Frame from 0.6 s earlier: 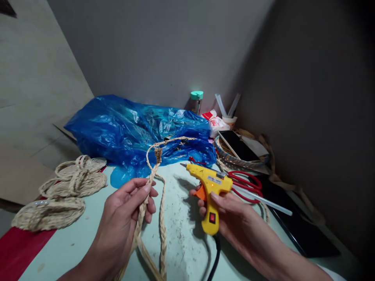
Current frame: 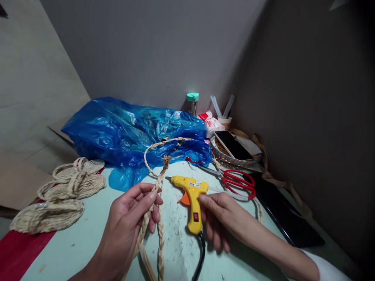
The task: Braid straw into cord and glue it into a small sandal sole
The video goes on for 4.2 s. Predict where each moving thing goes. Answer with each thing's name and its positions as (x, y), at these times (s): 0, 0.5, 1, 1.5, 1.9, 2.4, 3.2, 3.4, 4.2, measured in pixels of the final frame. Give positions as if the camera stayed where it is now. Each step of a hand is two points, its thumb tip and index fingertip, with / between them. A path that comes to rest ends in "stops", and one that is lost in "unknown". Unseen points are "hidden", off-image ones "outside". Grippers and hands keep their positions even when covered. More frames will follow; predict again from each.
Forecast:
short braided straw piece with loose ends: (159, 181) (174, 195) (173, 202) (173, 201) (185, 215) (190, 226) (188, 223) (186, 221) (186, 214)
left hand: (162, 191)/(159, 191) (174, 205)/(171, 209) (174, 210)/(171, 211) (177, 209)/(171, 214) (174, 224)/(179, 221) (174, 234)/(181, 234) (175, 225)/(180, 227) (181, 229)/(185, 225) (174, 207)/(181, 215)
right hand: (197, 196)/(200, 223) (202, 191)/(190, 179) (197, 211)/(180, 203) (198, 225)/(178, 208) (193, 216)/(186, 198) (196, 234)/(189, 222) (193, 235)/(188, 223) (193, 227)/(189, 223) (194, 212)/(191, 218)

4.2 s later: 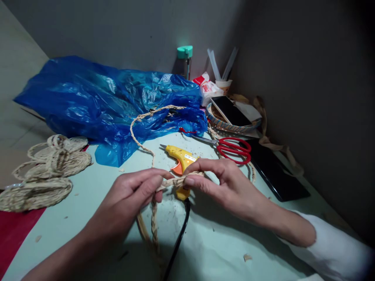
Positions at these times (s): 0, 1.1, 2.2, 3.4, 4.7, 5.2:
short braided straw piece with loose ends: (176, 182) (183, 170) (172, 180) (183, 184) (176, 189) (182, 190)
left hand: (163, 176)/(172, 184) (177, 189)/(181, 207) (176, 191)/(181, 177) (180, 193)/(178, 216) (158, 200)/(168, 185) unknown
right hand: (184, 180)/(182, 185) (191, 168)/(195, 177) (189, 193)/(174, 168) (191, 184)/(182, 166) (189, 187)/(181, 181) (188, 193)/(175, 181)

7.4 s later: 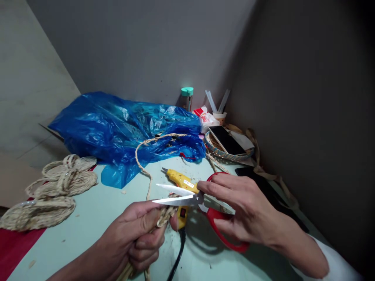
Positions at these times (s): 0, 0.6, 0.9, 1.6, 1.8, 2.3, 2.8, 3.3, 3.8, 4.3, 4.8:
short braided straw piece with loose ends: (166, 214) (168, 205) (166, 201) (180, 220) (179, 224) (178, 218) (179, 222) (181, 212) (183, 202) (186, 193) (205, 188)
red-handled scissors: (210, 207) (218, 174) (206, 169) (213, 168) stops
left hand: (166, 208)/(174, 230) (166, 202)/(172, 219) (167, 199)/(175, 208) (183, 214)/(183, 231) (189, 221)/(185, 237) (162, 224)/(174, 217) (165, 222)/(175, 224) (172, 215)/(179, 204) (166, 206)/(172, 224) (178, 202)/(177, 220) (206, 186)/(212, 195)
right hand: (211, 207)/(199, 195) (216, 175)/(213, 170) (212, 172)/(208, 168) (184, 230)/(175, 216) (186, 233)/(177, 221) (182, 248)/(174, 203) (184, 238)/(177, 214) (186, 220)/(181, 204) (191, 206)/(186, 196) (197, 199)/(196, 190) (215, 183)/(216, 176)

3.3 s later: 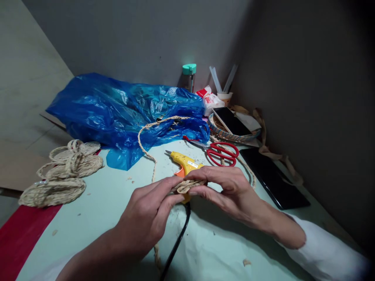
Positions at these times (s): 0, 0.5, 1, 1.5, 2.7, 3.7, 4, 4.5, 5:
short braided straw piece with loose ends: (186, 187) (188, 178) (191, 170) (211, 163) (205, 165) (198, 161) (201, 166) (206, 172) (210, 174)
left hand: (177, 190)/(184, 180) (172, 182)/(178, 198) (183, 178)/(183, 194) (212, 162)/(218, 171) (205, 172)/(206, 192) (198, 166)/(202, 178) (204, 172)/(201, 166) (200, 179)/(203, 181) (198, 185)/(203, 194)
right hand: (192, 193)/(186, 179) (196, 181)/(191, 173) (202, 174)/(201, 166) (221, 158)/(222, 150) (215, 169)/(219, 159) (212, 164)/(203, 155) (212, 160)/(204, 160) (211, 174)/(205, 169) (213, 172)/(200, 168)

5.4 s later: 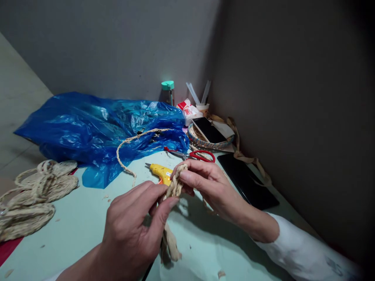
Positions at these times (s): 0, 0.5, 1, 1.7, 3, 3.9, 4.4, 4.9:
short braided straw piece with loose ends: (175, 183) (177, 183) (171, 180) (169, 158) (155, 166) (189, 168) (176, 161) (185, 159)
left hand: (168, 198)/(172, 201) (176, 188)/(180, 185) (174, 187)/(179, 186) (170, 181)/(172, 173) (169, 179)/(166, 180) (183, 195)/(180, 199) (175, 189)/(163, 185) (172, 185)/(174, 190)
right hand: (179, 175)/(178, 187) (178, 174)/(181, 188) (175, 177)/(174, 179) (169, 188)/(172, 196) (174, 200)/(169, 201) (182, 173)/(185, 180) (169, 185)/(171, 194) (177, 179)/(179, 182)

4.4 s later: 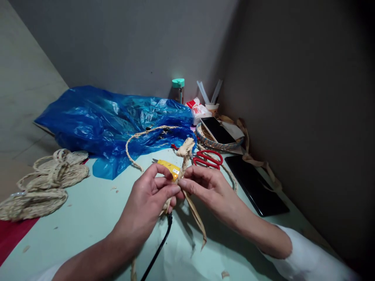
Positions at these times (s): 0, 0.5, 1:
short braided straw piece with loose ends: (186, 158) (195, 157) (191, 164)
left hand: (183, 186)/(172, 181) (180, 182)/(181, 187) (172, 185)/(176, 190)
right hand: (179, 181)/(180, 190) (186, 175)/(187, 179) (190, 180)/(191, 185)

